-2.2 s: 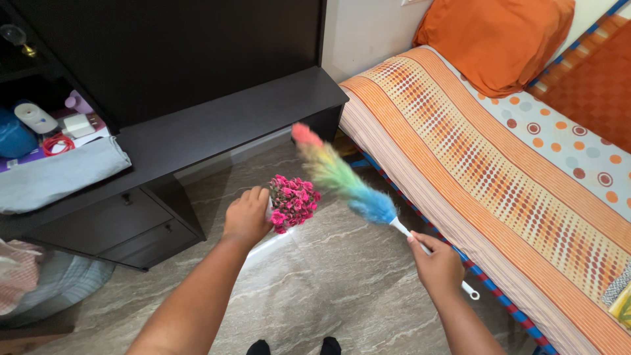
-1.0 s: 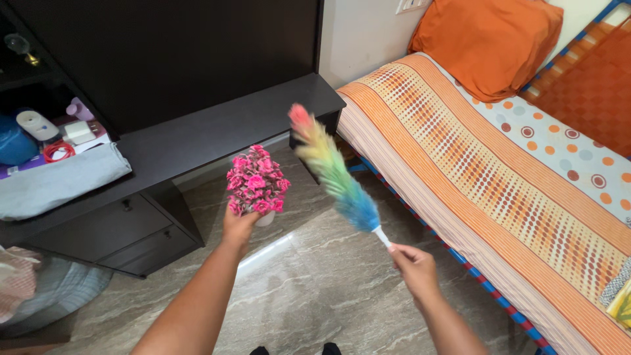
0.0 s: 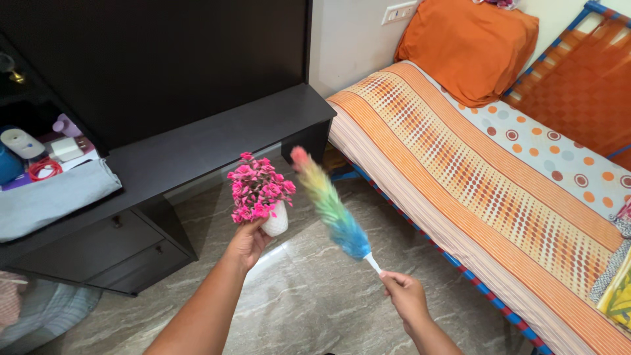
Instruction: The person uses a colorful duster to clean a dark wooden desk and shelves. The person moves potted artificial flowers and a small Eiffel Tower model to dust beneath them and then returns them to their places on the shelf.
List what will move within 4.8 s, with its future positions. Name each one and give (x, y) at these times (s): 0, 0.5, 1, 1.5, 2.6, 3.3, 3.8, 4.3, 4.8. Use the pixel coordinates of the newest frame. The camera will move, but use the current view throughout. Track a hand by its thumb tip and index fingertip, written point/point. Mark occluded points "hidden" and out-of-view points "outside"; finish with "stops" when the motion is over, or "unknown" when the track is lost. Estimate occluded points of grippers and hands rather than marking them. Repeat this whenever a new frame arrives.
rainbow feather duster: (337, 219) (326, 224) (334, 224) (338, 221) (355, 132) outside outside outside outside
pink artificial flowers in white pot: (261, 194) (260, 190) (258, 189) (263, 179) (244, 127) (248, 131) (252, 130) (250, 140) (260, 124)
left hand: (263, 216)/(263, 206) (262, 213)/(263, 203) (260, 210)/(259, 201) (269, 201)/(260, 189) (250, 149)/(234, 138) (252, 149)/(237, 139) (257, 149)/(239, 141) (255, 160)/(231, 153) (229, 45)/(209, 17)
right hand: (382, 276)/(377, 275) (372, 280)/(369, 280) (376, 280)/(375, 278) (386, 269)/(385, 265) (389, 179)/(391, 180) outside outside outside outside

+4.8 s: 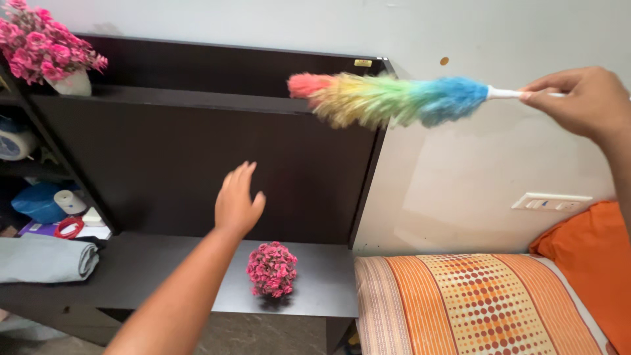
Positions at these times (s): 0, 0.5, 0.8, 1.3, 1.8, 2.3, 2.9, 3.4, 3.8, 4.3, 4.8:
rainbow feather duster: (409, 101) (424, 92) (395, 110) (302, 132) (366, 156) (278, 148) (215, 146) (121, 192) (155, 155) (109, 166) (149, 129)
left hand: (261, 194)/(251, 164) (248, 151)/(239, 103) (242, 151)/(244, 110) (238, 151)/(244, 112) (237, 154)/(247, 115) (214, 165)/(210, 122) (136, 180)/(115, 136) (76, 192)/(47, 149) (56, 198)/(28, 154) (30, 200)/outside (6, 205)/outside
right hand: (524, 96)/(535, 92) (524, 118)/(535, 116) (475, 156)/(488, 152) (379, 172)/(388, 167) (431, 206)/(441, 207) (339, 198)/(349, 195) (279, 187)/(290, 182) (203, 219)/(214, 211) (225, 193)/(237, 185) (190, 199)/(201, 190) (225, 161)/(240, 154)

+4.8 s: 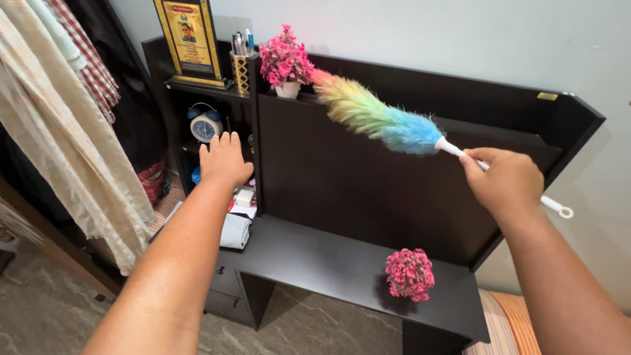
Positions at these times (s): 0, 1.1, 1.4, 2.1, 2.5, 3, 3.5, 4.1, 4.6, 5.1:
rainbow feather duster: (386, 121) (441, 105) (474, 132) (432, 121) (431, 159) (493, 253) (485, 284) (455, 261) (415, 230) (415, 230)
pink artificial flowers in white pot: (409, 274) (409, 274) (409, 274) (409, 274) (409, 274) (417, 275) (424, 269) (433, 266) (426, 267) (426, 254)
left hand: (247, 166)/(231, 130) (266, 190)/(248, 160) (280, 188)/(263, 161) (292, 191)/(278, 174) (351, 242)/(340, 215) (427, 289)/(416, 250) (420, 274)/(410, 252) (428, 273)/(417, 251) (431, 284)/(417, 241) (428, 268)/(421, 233)
right hand: (463, 155)/(470, 151) (507, 138)/(514, 137) (545, 175)/(554, 177) (511, 140)/(516, 135) (518, 194)/(521, 189) (580, 321)/(585, 321) (542, 346)/(546, 344) (484, 305)/(472, 294) (426, 301)/(435, 257) (420, 274)/(433, 249)

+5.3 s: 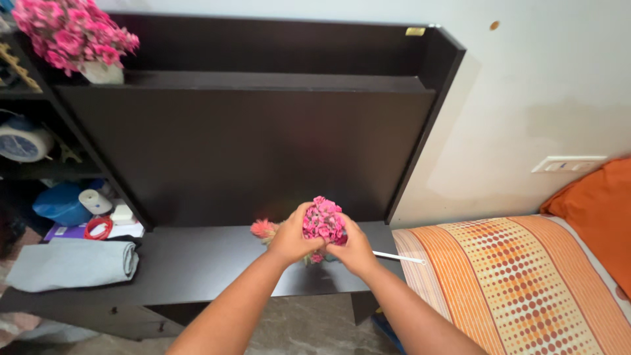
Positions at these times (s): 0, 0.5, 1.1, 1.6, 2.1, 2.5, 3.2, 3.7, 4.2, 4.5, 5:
pink artificial flowers in white pot: (324, 224) (330, 160) (385, 30) (416, 8) (411, 37) (412, 39) (417, 46) stops
left hand: (324, 242)/(313, 202) (335, 176)/(317, 133) (394, 32)/outside (425, 9)/outside (421, 33)/(399, 3) (419, 41)/outside (255, 143)/(225, 93) (112, 274)/(60, 243) (66, 281)/(16, 263) (16, 259)/outside outside
right hand: (325, 246)/(335, 213) (331, 181)/(341, 148) (392, 51)/(410, 5) (420, 14)/outside (419, 42)/(436, 30) (413, 49)/(445, 23) (306, 136)/(317, 111) (184, 243)/(192, 213) (131, 251)/(137, 223) (70, 238)/(75, 212) (4, 219)/(15, 196)

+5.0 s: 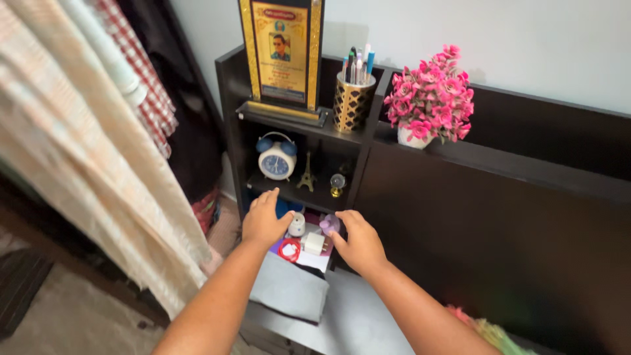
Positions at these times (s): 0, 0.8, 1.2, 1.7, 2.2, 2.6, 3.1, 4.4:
small crystal globe on gold stand: (337, 183) (357, 184) (359, 187) (362, 189) (368, 190) (453, 199) outside outside
small Eiffel Tower model: (307, 176) (307, 176) (332, 171) (336, 174) (334, 168) stops
left hand: (291, 214)/(274, 188) (326, 178)/(322, 165) (329, 174)/(326, 160) (335, 178)/(332, 168) (334, 182)/(328, 168) (425, 205)/(416, 202) (577, 194)/(592, 168) (567, 198)/(572, 172)
right hand: (332, 234)/(339, 215) (346, 190)/(360, 165) (346, 183)/(358, 167) (348, 182)/(359, 169) (356, 180)/(367, 163) (447, 193)/(465, 172) outside outside

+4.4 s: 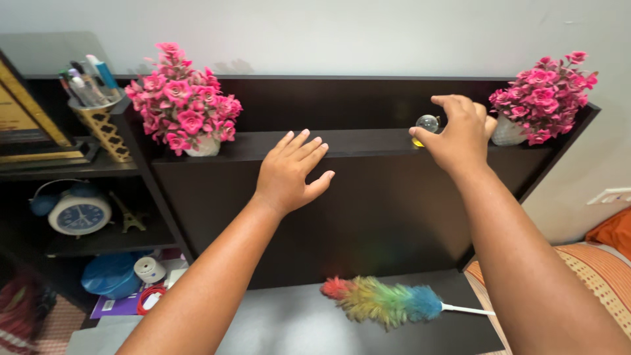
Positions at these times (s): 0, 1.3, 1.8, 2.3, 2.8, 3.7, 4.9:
small Eiffel Tower model: (129, 217) (129, 217) (103, 226) (111, 228) (98, 249) (308, 132) (343, 115)
blue and white alarm clock: (77, 212) (77, 212) (50, 222) (50, 226) (29, 251) (243, 236) (270, 214)
left hand: (329, 171)/(322, 146) (19, 242)/outside (36, 230)/outside (31, 238)/(4, 217) (5, 267)/outside (228, 252)/(229, 213) (255, 227)/(254, 189)
right hand: (414, 137)/(434, 104) (87, 246)/(100, 213) (101, 243)/(109, 209) (103, 241)/(110, 222) (92, 267)/(96, 245) (302, 155)/(305, 136) (342, 132)/(342, 119)

